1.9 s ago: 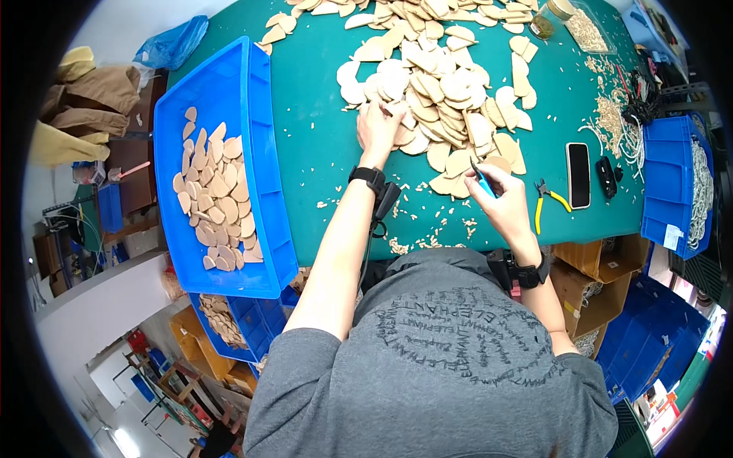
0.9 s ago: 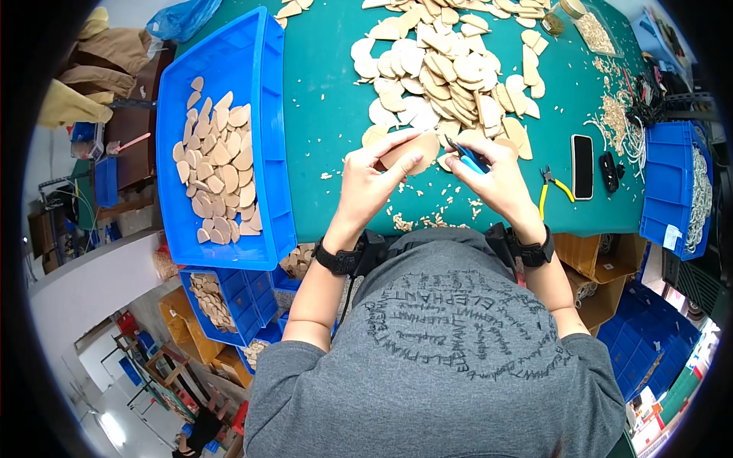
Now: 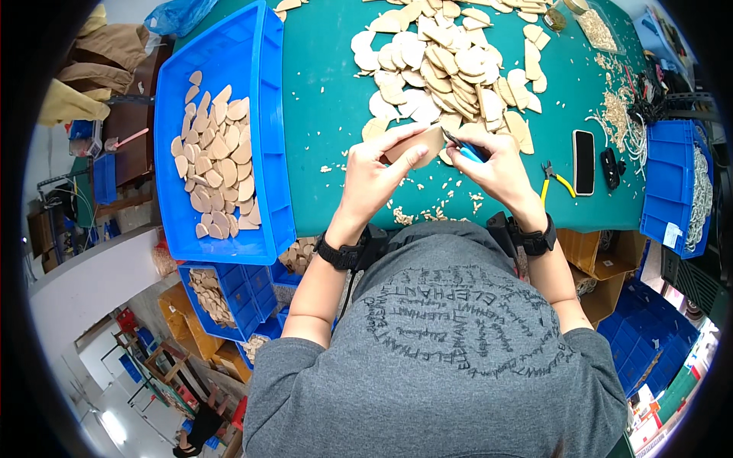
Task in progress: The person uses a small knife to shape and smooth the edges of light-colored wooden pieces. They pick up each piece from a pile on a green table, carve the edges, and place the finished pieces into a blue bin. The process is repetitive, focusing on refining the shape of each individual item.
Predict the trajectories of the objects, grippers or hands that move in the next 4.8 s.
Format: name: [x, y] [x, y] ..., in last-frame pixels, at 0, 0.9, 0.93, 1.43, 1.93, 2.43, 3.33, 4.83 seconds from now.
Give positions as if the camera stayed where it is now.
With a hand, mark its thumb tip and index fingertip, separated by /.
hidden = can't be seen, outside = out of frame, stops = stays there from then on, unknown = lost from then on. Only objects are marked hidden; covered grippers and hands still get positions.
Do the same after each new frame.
blue-handled cutting tool: [466, 150] [475, 155] [473, 157] [462, 162] [464, 159] [462, 156] [496, 157] [477, 163]
half-round wooden piece: [374, 129] [383, 128] [389, 132] [410, 145] [417, 151] [418, 148] hidden hidden
left hand: [423, 152]/[422, 129] [387, 130]/[386, 122] [388, 129]/[392, 123] [414, 135]/[419, 120] [428, 151]/[424, 127] [427, 150]/[422, 126] [303, 109]/[289, 96] [443, 156]/[436, 126]
right hand: [449, 156]/[450, 143] [458, 158]/[459, 148] [457, 159]/[457, 150] [442, 166]/[444, 148] [443, 163]/[446, 144] [443, 159]/[443, 146] [479, 157]/[481, 152] [456, 165]/[458, 145]

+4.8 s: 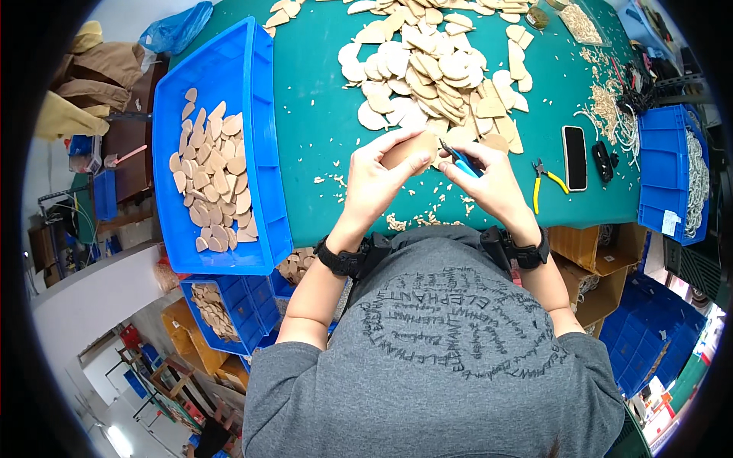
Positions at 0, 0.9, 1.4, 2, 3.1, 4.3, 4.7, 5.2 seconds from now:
blue-handled cutting tool: [463, 164] [459, 158] [502, 159] [538, 187] [527, 175] [517, 182] [513, 176] [517, 173]
half-round wooden piece: [411, 152] [412, 153] [252, 174] hidden hidden hidden hidden hidden
half-round wooden piece: [460, 135] [460, 135] [460, 135] [461, 132] [507, 182] hidden hidden hidden
half-round wooden piece: hidden hidden hidden hidden hidden [455, 157] [475, 169] [477, 172]
left hand: [428, 159]/[419, 131] [430, 160]/[422, 133] [261, 166]/[243, 155] [456, 141]/[454, 123] [504, 172]/[493, 153] [458, 152]/[453, 145] [483, 166]/[475, 148] [486, 171]/[479, 155]
right hand: [442, 167]/[443, 148] [442, 163]/[443, 152] [483, 158]/[483, 155] [525, 183]/[524, 177] [514, 179]/[510, 166] [506, 187]/[506, 175] [499, 182]/[495, 165] [504, 179]/[500, 165]

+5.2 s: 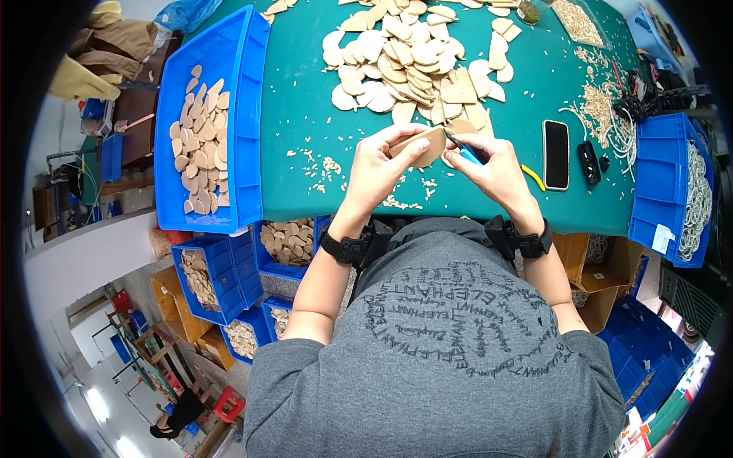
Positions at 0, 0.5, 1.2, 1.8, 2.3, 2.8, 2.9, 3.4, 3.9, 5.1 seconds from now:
blue-handled cutting tool: [466, 151] [483, 143] [494, 160] [472, 158] [469, 155] [463, 152] [461, 148] [509, 156] [495, 168] [479, 144]
half-round wooden piece: [420, 147] [324, 128] hidden hidden hidden hidden hidden hidden hidden hidden
half-round wooden piece: [426, 150] [426, 150] [436, 147] [430, 150] [426, 151] [419, 147] [409, 146] hidden hidden hidden
half-round wooden piece: [452, 153] [452, 153] [452, 153] [452, 153] [452, 153] [452, 153] [452, 153] [452, 153] [446, 131] [412, 140]
left hand: [427, 145]/[425, 131] [317, 124]/[314, 113] [429, 148]/[434, 141] [439, 142]/[436, 136] [438, 146]/[431, 137] [432, 144]/[425, 134] [416, 141]/[411, 134] [430, 133]/[417, 126] [458, 136]/[457, 141] [419, 140]/[414, 120]
right hand: [449, 155]/[450, 143] [464, 143]/[467, 142] [477, 160]/[480, 152] [456, 162]/[460, 147] [452, 159]/[453, 148] [446, 155]/[449, 147] [443, 152]/[447, 146] [493, 153]/[498, 154] [482, 170]/[485, 165] [458, 143]/[462, 141]

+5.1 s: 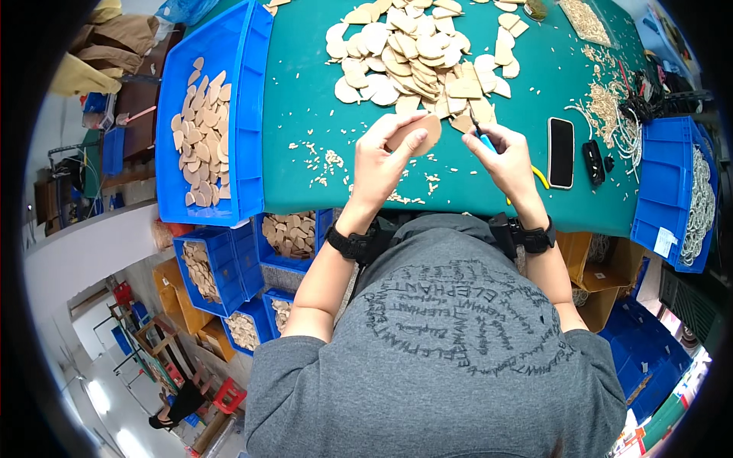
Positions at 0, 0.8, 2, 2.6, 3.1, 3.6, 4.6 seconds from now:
blue-handled cutting tool: [484, 140] [524, 161] [488, 140] [497, 134] [518, 154] [501, 154] [476, 151]
half-round wooden piece: hidden [461, 81] [447, 127] [350, 110] hidden hidden hidden
half-round wooden piece: hidden hidden hidden hidden [453, 102] [464, 136] [435, 144]
left hand: [423, 135]/[419, 114] [466, 98]/[465, 80] [451, 127]/[447, 111] [334, 107]/[330, 96] [444, 105]/[460, 95] [473, 131]/[477, 121] [447, 146]/[445, 128]
right hand: [464, 139]/[467, 136] [510, 160]/[512, 155] [471, 143]/[474, 135] [478, 134]/[481, 133] [502, 151]/[504, 151] [488, 154]/[490, 145] [461, 152]/[464, 147]

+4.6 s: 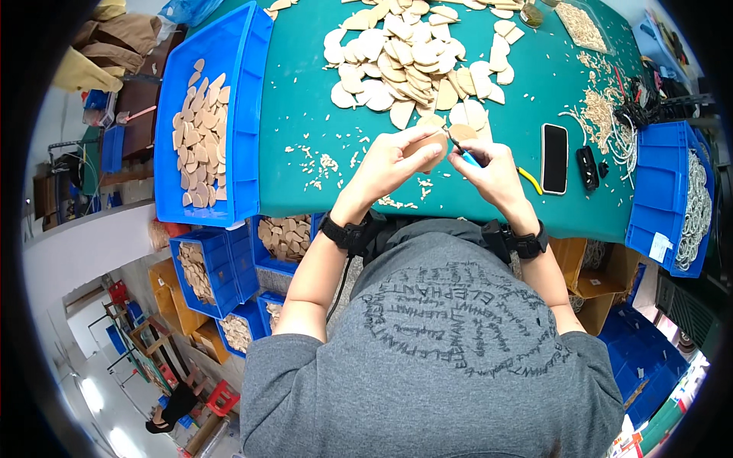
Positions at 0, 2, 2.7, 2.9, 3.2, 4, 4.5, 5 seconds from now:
blue-handled cutting tool: [467, 156] [482, 145] [504, 143] [506, 154] [491, 159] [473, 152] [470, 149] [478, 142]
brown half-round wooden piece: [463, 134] [441, 129] hidden hidden hidden hidden hidden hidden
half-round wooden piece: [431, 123] [431, 123] [431, 123] [435, 125] [439, 124] [440, 140] [430, 136] [364, 131]
left hand: [437, 151]/[436, 133] [451, 136]/[445, 121] [374, 110]/[362, 101] [437, 136]/[428, 113] [440, 126]/[445, 126] [440, 144]/[441, 121] [435, 141]/[433, 121] [372, 130]/[371, 112]
right hand: [452, 157]/[455, 152] [466, 144]/[469, 139] [487, 142]/[488, 139] [491, 151]/[493, 149] [477, 159]/[480, 152] [456, 156]/[459, 147] [452, 152]/[455, 147] [459, 144]/[460, 140]

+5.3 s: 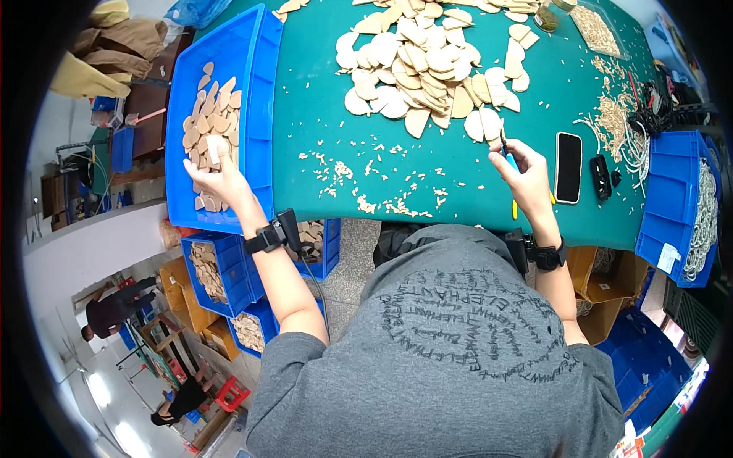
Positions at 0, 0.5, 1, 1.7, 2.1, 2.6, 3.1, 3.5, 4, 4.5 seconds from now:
blue-handled cutting tool: [510, 158] [518, 175] [493, 166] [489, 166] [485, 162] [479, 162] [488, 164] [494, 169] [498, 181] [485, 168]
half-round wooden piece: hidden [439, 105] [452, 146] [447, 158] [445, 156] [438, 157] [350, 172] hidden hidden hidden
half-round wooden piece: [416, 121] [416, 121] [416, 121] [416, 121] [416, 121] [416, 121] [416, 121] [416, 121] [423, 123] [441, 163]
left hand: [223, 140]/[200, 147] [436, 105]/[431, 94] [456, 141]/[455, 128] [460, 155]/[454, 135] [456, 154]/[450, 134] [449, 154]/[443, 138] [388, 145]/[384, 162] [237, 119]/[224, 122] [427, 124]/[426, 115] [456, 158]/[456, 149]
right hand: [492, 157]/[493, 151] [502, 173]/[505, 166] [475, 168]/[477, 159] [472, 171]/[473, 157] [468, 168]/[470, 158] [464, 166]/[466, 161] [470, 164]/[473, 162] [477, 170]/[481, 166] [483, 181]/[486, 171] [468, 172]/[471, 153]

